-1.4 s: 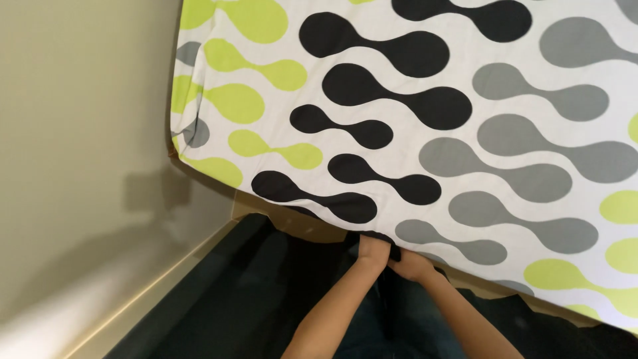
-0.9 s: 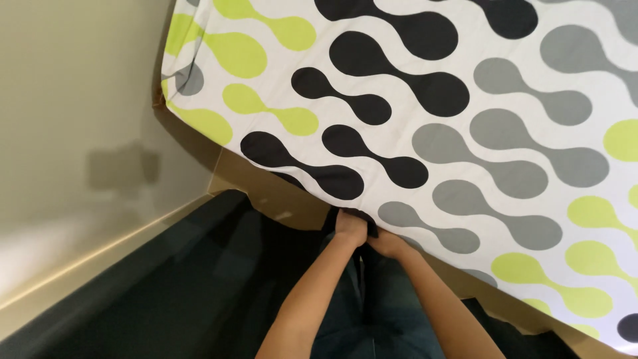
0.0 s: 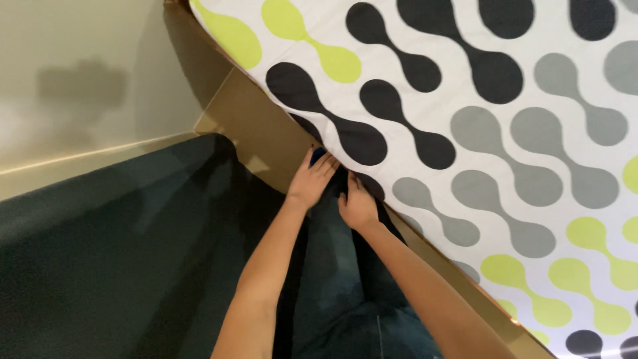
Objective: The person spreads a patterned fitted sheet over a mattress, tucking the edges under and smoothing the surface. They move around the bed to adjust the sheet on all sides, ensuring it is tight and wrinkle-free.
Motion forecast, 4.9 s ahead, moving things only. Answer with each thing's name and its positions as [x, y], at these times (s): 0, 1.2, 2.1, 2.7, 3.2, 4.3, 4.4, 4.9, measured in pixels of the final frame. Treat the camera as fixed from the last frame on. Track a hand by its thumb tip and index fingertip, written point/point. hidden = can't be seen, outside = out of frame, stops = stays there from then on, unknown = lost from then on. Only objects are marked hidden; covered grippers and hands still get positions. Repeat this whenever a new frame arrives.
white fitted sheet with black, gray and lime pattern: [469, 130] [466, 89] [443, 66] [459, 46] [472, 20] [416, 21] [417, 31] [405, 45]
left hand: [325, 176]/[336, 155] [288, 159]/[306, 141] [307, 126]/[311, 110] [295, 150]/[307, 135] [192, 9]/[189, 9] [205, 15]/[205, 19] [207, 19]/[207, 21] [205, 31]/[218, 46]
right hand: [344, 199]/[351, 171] [320, 184]/[337, 165] [292, 149]/[313, 136] [295, 163]/[305, 145] [295, 86]/[297, 115] [298, 79]/[294, 118] [278, 72]/[261, 103] [257, 98]/[260, 99]

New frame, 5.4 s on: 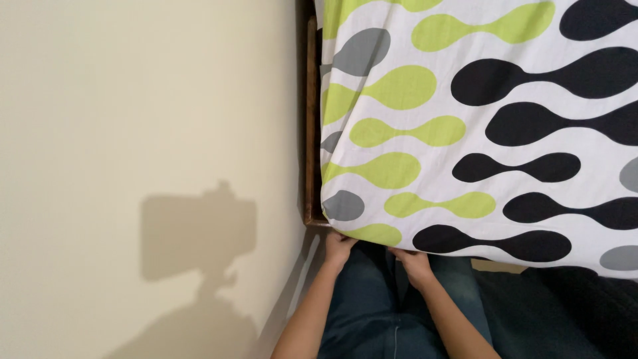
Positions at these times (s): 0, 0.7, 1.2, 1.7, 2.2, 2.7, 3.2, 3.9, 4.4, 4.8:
white fitted sheet with black, gray and lime pattern: [483, 130] [502, 118] [496, 108] [513, 100] [510, 111] [530, 104] [494, 107] [482, 100] [505, 98] [513, 99]
left hand: [359, 235]/[357, 228] [353, 232]/[371, 230] [349, 226]/[349, 224] [311, 212]/[308, 207] [323, 180]/[327, 183] [310, 174]/[305, 171] [319, 149]/[326, 148] [322, 145]/[339, 152] [308, 132]/[315, 131] [319, 68]/[319, 70]
right hand: [390, 249]/[393, 239] [405, 250]/[394, 255] [399, 254]/[395, 259] [459, 254]/[442, 250] [469, 236]/[455, 225] [472, 255]/[474, 264] [378, 184]/[369, 200] [347, 156]/[339, 171] [446, 195]/[445, 194] [443, 195]/[451, 173]

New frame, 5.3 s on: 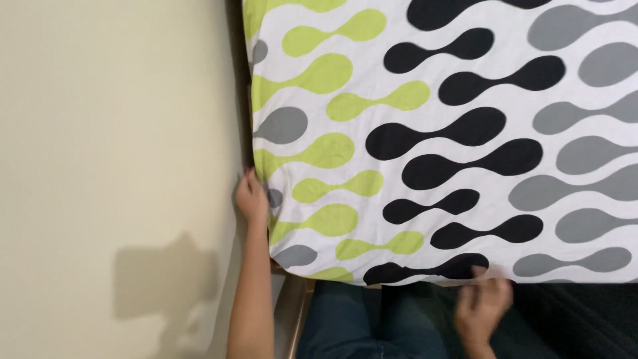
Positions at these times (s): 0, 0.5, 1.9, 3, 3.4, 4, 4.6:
white fitted sheet with black, gray and lime pattern: [449, 140] [463, 135] [464, 142] [444, 170] [465, 168] [470, 155] [471, 166]
left hand: [251, 173]/[253, 170] [263, 233]/[266, 236] [292, 266]/[289, 263] [365, 275]/[359, 252] [358, 297]/[352, 269] [406, 292]/[405, 267] [397, 285]/[390, 267]
right hand: [467, 288]/[478, 270] [519, 272]/[488, 266] [410, 280]/[400, 279] [365, 285]/[367, 262] [395, 309]/[387, 287] [428, 292]/[425, 270] [446, 276]/[442, 267]

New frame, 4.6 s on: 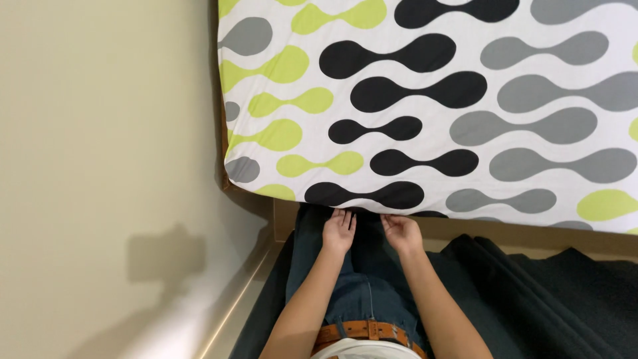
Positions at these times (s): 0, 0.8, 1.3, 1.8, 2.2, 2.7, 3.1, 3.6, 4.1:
white fitted sheet with black, gray and lime pattern: [429, 110] [430, 125] [420, 114] [412, 106] [416, 92] [343, 83] [329, 76] [328, 72] [342, 56]
left hand: [344, 217]/[341, 203] [338, 208]/[343, 204] [344, 230]/[350, 205] [353, 227]/[354, 210] [353, 226]/[353, 203] [238, 184]/[256, 190] [251, 184]/[254, 187] [219, 169]/[235, 175] [229, 168]/[233, 167]
right hand: [393, 217]/[391, 208] [410, 220]/[401, 214] [388, 226]/[385, 207] [384, 223]/[382, 217] [383, 226]/[385, 219] [300, 204]/[297, 195] [297, 198]/[309, 195] [307, 207]/[311, 207] [310, 214]/[313, 215]

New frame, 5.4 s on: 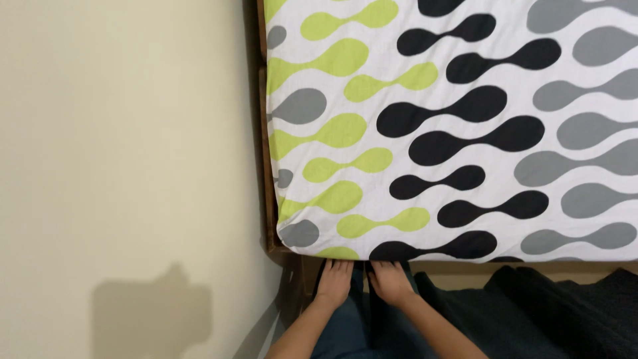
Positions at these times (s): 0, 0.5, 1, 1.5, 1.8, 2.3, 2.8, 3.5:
white fitted sheet with black, gray and lime pattern: [454, 130] [452, 141] [493, 160] outside stops
left hand: [346, 278]/[350, 255] [365, 275]/[358, 249] [361, 285]/[359, 259] [408, 266]/[397, 253] [460, 236]/[448, 194] [433, 270]/[429, 216] [560, 251]/[604, 206] outside
right hand: [372, 276]/[372, 259] [362, 267]/[366, 259] [367, 270]/[366, 259] [488, 309]/[486, 315] [491, 318]/[489, 319] [482, 314]/[481, 310] [630, 321]/[630, 311] outside

